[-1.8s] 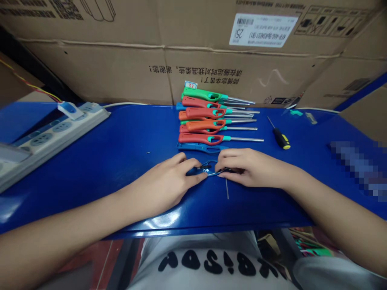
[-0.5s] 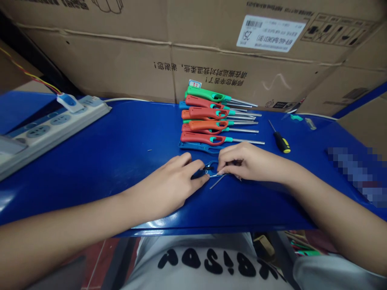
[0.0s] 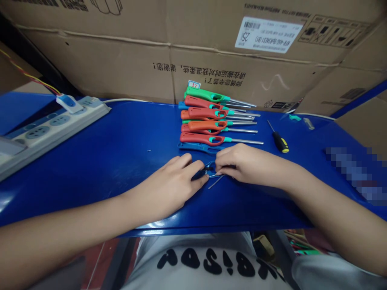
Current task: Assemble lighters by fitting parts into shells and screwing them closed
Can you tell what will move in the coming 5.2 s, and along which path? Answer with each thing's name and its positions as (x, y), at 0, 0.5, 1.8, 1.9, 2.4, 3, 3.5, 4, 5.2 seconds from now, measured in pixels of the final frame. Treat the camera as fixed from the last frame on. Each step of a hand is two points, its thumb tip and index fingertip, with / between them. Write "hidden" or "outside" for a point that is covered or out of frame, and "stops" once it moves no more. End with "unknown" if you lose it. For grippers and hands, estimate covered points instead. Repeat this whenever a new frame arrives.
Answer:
blue lighter body with metal nozzle: (210, 173) (210, 172) (219, 173) (219, 173) (216, 171) (211, 172) (213, 171) (210, 171) (205, 174)
teal plastic trigger: (294, 118) (294, 118) (292, 111) (292, 111) (255, 143) (219, 163) (227, 156) (217, 164) (206, 168)
left hand: (196, 184)/(207, 178) (191, 183)/(208, 176) (190, 180)/(210, 177) (190, 179)/(209, 177) (199, 178)/(209, 173) (199, 177)/(206, 169) (199, 176)/(206, 168) (196, 175)/(204, 168) (194, 175)/(203, 166)
right hand: (220, 170)/(221, 178) (220, 171)/(220, 176) (289, 119)/(285, 118) (295, 110)/(287, 111) (239, 151)/(248, 148) (223, 164)/(225, 164) (236, 161)/(237, 160) (227, 166)/(226, 169) (219, 170)/(218, 174)

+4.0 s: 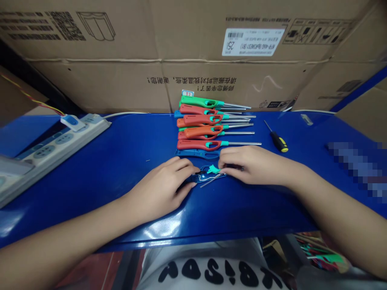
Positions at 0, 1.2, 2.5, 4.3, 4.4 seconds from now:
teal plastic trigger: (213, 169) (203, 174) (204, 174) (209, 171) (209, 171)
right hand: (225, 170)/(224, 173) (217, 174)/(217, 179) (219, 177)/(225, 174) (291, 116)/(294, 110) (297, 120)/(300, 115)

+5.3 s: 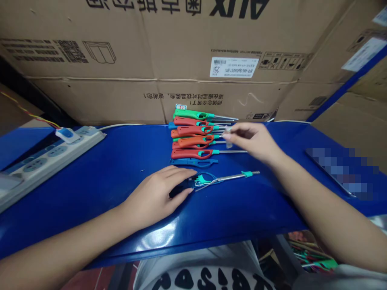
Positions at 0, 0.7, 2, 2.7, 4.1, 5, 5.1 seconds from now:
blue lighter body with metal nozzle: (207, 182) (206, 183) (199, 183) (201, 181) stops
small clear gas tank: (228, 139) (187, 162) (183, 170) (186, 173) (187, 174) (191, 176) (191, 176)
left hand: (190, 188)/(199, 175) (191, 172)/(189, 165) (187, 171)/(187, 170) (194, 175)/(194, 172) (194, 176)/(195, 170) (194, 180)/(197, 176) (194, 180)/(197, 176)
right hand: (222, 139)/(227, 137) (199, 195)/(199, 184) (199, 181)/(202, 177) (203, 174)/(201, 175) (201, 175)/(203, 175) stops

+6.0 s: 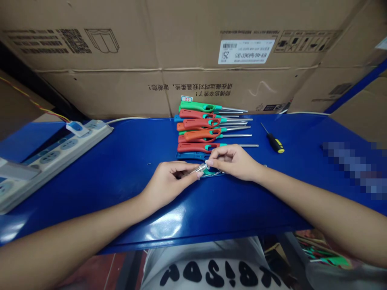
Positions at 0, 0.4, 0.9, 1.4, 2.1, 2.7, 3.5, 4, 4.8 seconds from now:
small clear gas tank: (198, 169) (199, 170) (190, 171) stops
left hand: (202, 174)/(206, 169) (203, 175)/(206, 172) (197, 175)/(198, 171) (196, 174)/(200, 174) (195, 176)/(199, 175) (195, 176)/(198, 174) (194, 176)/(195, 176) (194, 175)/(193, 174) (194, 176)/(195, 168)
right hand: (205, 167)/(211, 167) (204, 169)/(211, 169) (215, 142)/(214, 155) (211, 149)/(212, 159) (212, 178)/(200, 175) (211, 177)/(201, 175) (215, 176)/(215, 172) (217, 173)/(216, 173) (219, 169)/(215, 171)

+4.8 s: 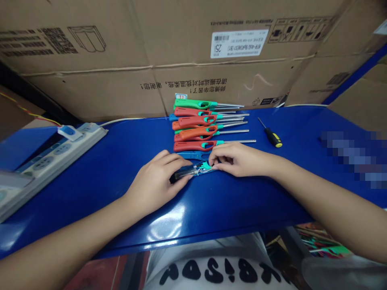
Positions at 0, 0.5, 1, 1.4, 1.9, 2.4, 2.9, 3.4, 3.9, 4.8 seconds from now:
blue lighter cover shell: (195, 155) (195, 155) (195, 155) (195, 155) (195, 155) (195, 155) (195, 155) (200, 150) (199, 166) (199, 169)
left hand: (191, 175)/(192, 167) (196, 185)/(207, 174) (195, 184)/(206, 174) (195, 184)/(206, 174) (195, 185)/(207, 174) (195, 185)/(206, 174) (195, 184)/(207, 174) (191, 176)/(203, 165) (193, 176)/(198, 164) (193, 177)/(199, 165)
right hand: (217, 167)/(213, 169) (221, 167)/(212, 169) (223, 166)/(222, 166) (222, 166)/(221, 167) (226, 165)/(221, 170) (224, 164)/(222, 167) (219, 160)/(212, 156) (215, 148)/(215, 148) (212, 173)/(204, 159) (213, 174)/(206, 163)

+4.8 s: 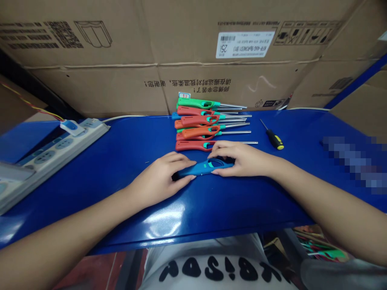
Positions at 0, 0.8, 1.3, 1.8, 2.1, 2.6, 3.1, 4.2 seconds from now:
blue lighter body with metal nozzle: (207, 172) (207, 173) (206, 168) (205, 160) (204, 164) (207, 168) (202, 166) (198, 151)
blue lighter cover shell: (201, 168) (201, 168) (201, 165) (198, 159) (198, 163) (200, 167) (195, 166) (189, 154)
left hand: (194, 176)/(200, 164) (194, 176)/(199, 166) (192, 174)/(199, 163) (192, 169)/(194, 162) (195, 173)/(196, 165) (197, 177)/(200, 161) (197, 178)/(199, 166) (186, 161)/(185, 158)
right hand: (214, 173)/(208, 163) (214, 175)/(207, 163) (216, 170)/(212, 163) (218, 163)/(214, 157) (216, 165)/(214, 160) (217, 159)/(220, 166) (214, 170)/(205, 166) (234, 143)/(229, 137)

